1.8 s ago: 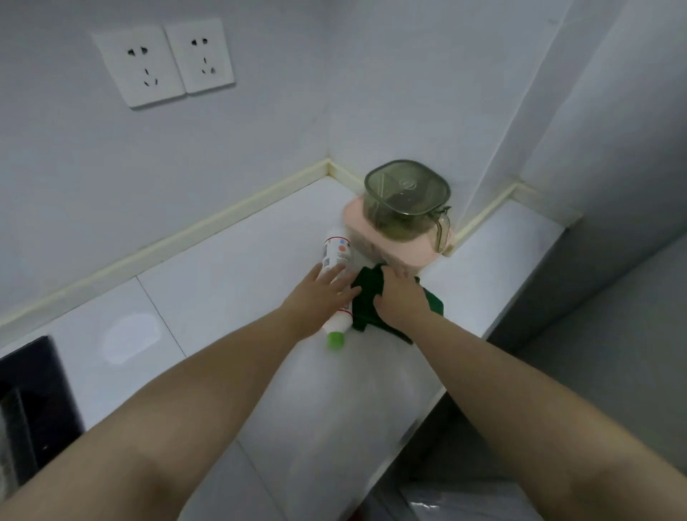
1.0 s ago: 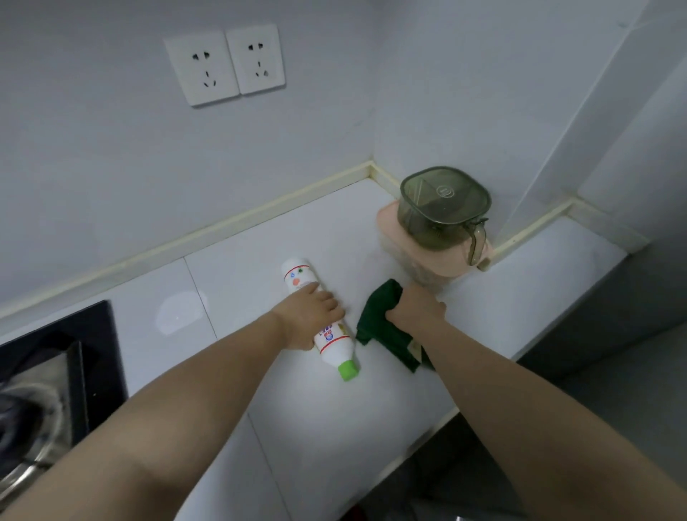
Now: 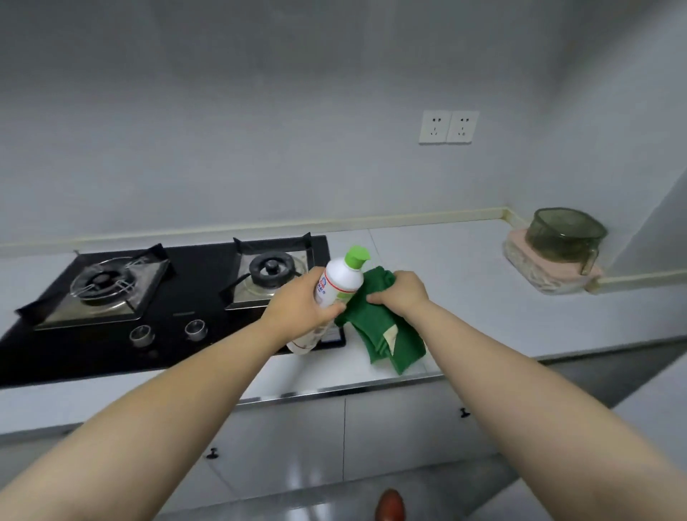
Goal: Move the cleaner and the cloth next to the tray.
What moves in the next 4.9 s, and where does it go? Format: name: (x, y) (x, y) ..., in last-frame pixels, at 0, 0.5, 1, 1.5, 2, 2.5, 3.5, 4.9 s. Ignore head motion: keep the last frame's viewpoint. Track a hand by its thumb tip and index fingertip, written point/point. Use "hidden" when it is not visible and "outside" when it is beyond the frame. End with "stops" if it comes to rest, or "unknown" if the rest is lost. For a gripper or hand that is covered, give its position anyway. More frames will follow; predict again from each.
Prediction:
white cleaner bottle with green cap: (324, 304) (134, 350) outside outside outside outside outside outside
green cloth: (381, 321) (193, 349) outside outside outside outside outside outside
left hand: (345, 304)/(334, 277) (145, 325)/(131, 314) outside outside outside outside outside outside
right hand: (365, 297)/(378, 289) (159, 317)/(185, 312) outside outside outside outside outside outside

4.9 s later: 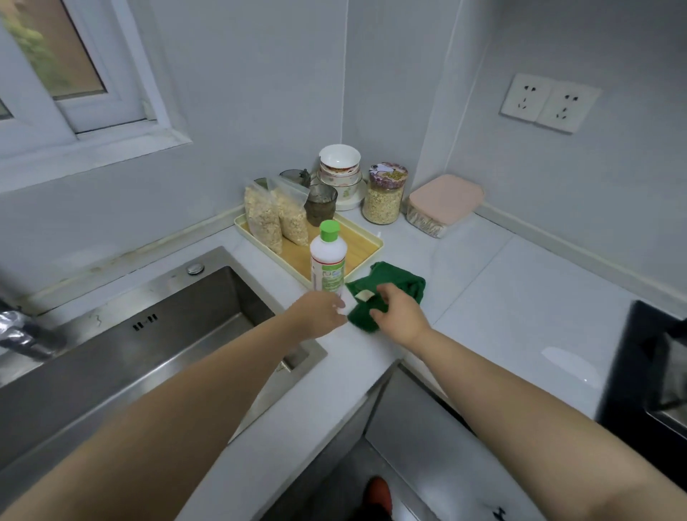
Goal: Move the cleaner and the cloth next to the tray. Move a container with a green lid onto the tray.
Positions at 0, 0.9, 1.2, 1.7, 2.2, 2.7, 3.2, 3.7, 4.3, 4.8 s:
left hand: (345, 316)/(342, 304) outside unknown
right hand: (370, 310)/(377, 284) outside unknown

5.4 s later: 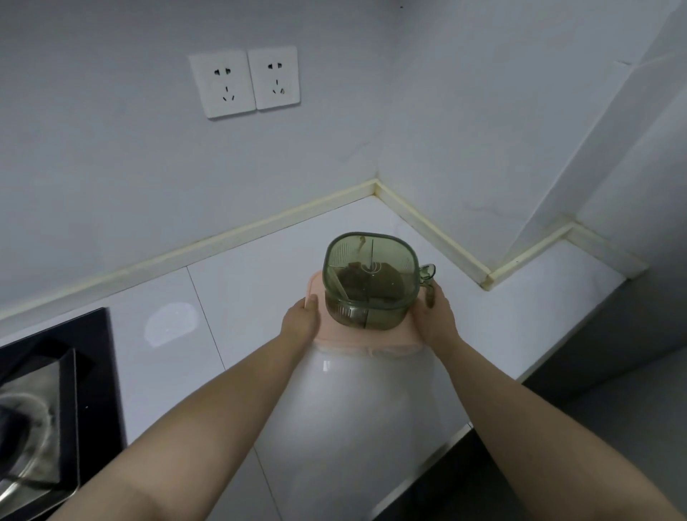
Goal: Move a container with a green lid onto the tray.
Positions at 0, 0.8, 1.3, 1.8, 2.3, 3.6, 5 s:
green lidded container with handle: (370, 279) (342, 261) (191, 282) outside hidden hidden hidden
storage container with pink lid: (366, 325) (342, 310) (226, 333) outside outside hidden outside
left hand: (309, 295)/(311, 301) (276, 283)/(284, 281) (104, 335)/(125, 326) outside unknown
right hand: (412, 289)/(417, 277) (396, 266)/(393, 261) (262, 267)/(259, 261) outside unknown

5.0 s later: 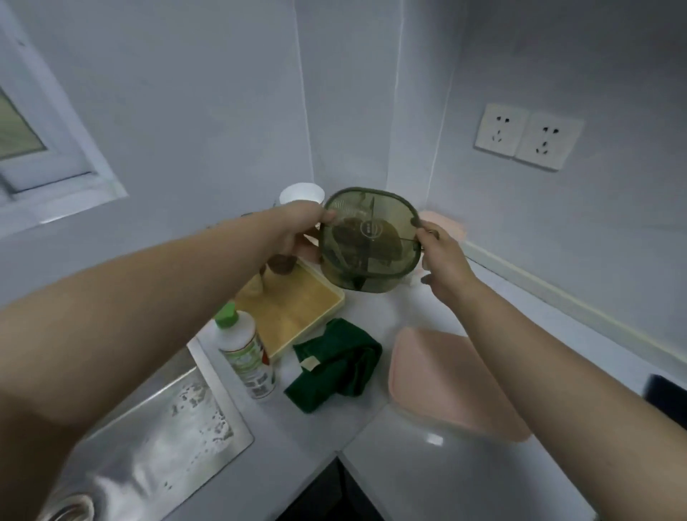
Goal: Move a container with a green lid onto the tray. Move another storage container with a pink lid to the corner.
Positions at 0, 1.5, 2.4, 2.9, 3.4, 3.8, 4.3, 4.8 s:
green lidded container with handle: (369, 238) (263, 296) (271, 296) stops
storage container with pink lid: (451, 385) (451, 385) (451, 385) (450, 378) (469, 342) (472, 286) (444, 249) (422, 232)
left hand: (333, 218)/(335, 229) (243, 265)/(246, 266) (413, 328)/(408, 310) (414, 349)/(401, 348) (430, 303)/(417, 323) (421, 256)/(416, 272) (415, 243)/(402, 250) (390, 223)/(385, 236)
right hand: (418, 229)/(410, 221) (297, 271)/(314, 261) (472, 328)/(484, 316) (505, 388)/(508, 398) (545, 333)/(538, 347) (547, 285)/(542, 289) (463, 253)/(465, 257) (434, 234)/(436, 237)

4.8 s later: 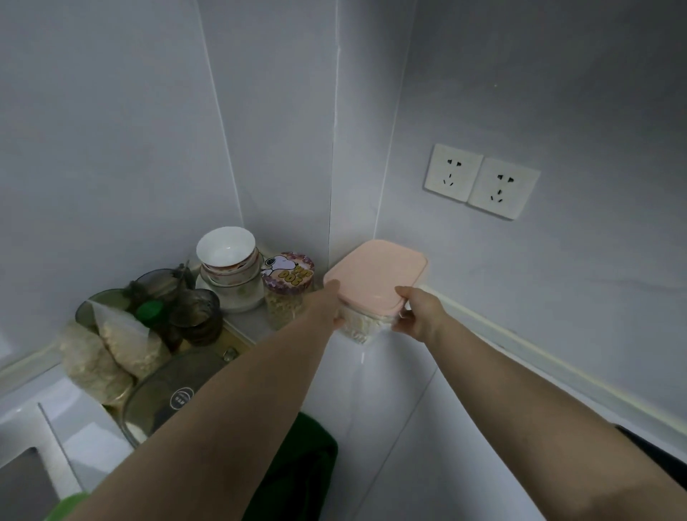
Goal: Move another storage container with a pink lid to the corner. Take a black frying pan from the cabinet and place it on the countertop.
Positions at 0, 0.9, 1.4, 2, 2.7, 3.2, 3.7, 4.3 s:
left hand: (339, 279)/(334, 292) (344, 286)/(332, 294) (345, 295)/(347, 300) (378, 308)/(380, 289) (399, 411)/(404, 329) unknown
right hand: (391, 292)/(394, 295) (389, 288)/(393, 293) (393, 292)/(395, 306) (445, 310)/(438, 318) (471, 416)/(480, 355) unknown

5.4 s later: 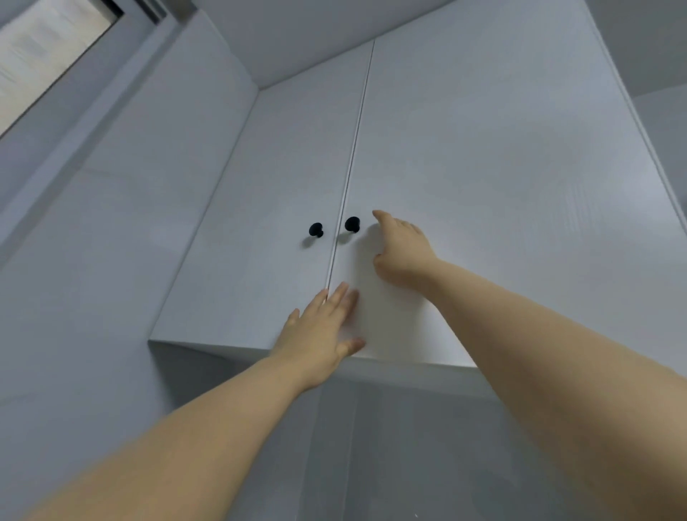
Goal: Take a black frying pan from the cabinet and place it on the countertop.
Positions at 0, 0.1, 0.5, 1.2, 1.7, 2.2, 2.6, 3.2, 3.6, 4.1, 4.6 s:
white cabinet door with black knob: (494, 183) (494, 183) (469, 166) (459, 112) (462, 87) outside outside outside outside stops
left hand: (361, 334)/(353, 285) (355, 336)/(349, 286) (335, 334)/(323, 299) (298, 309)/(307, 310) (281, 276)/(273, 279) (296, 176)/(272, 157) unknown
right hand: (384, 257)/(378, 210) (372, 252)/(363, 210) (326, 229)/(329, 226) (346, 284)/(327, 215) (419, 318)/(384, 206) (499, 266)/(455, 111) outside unknown

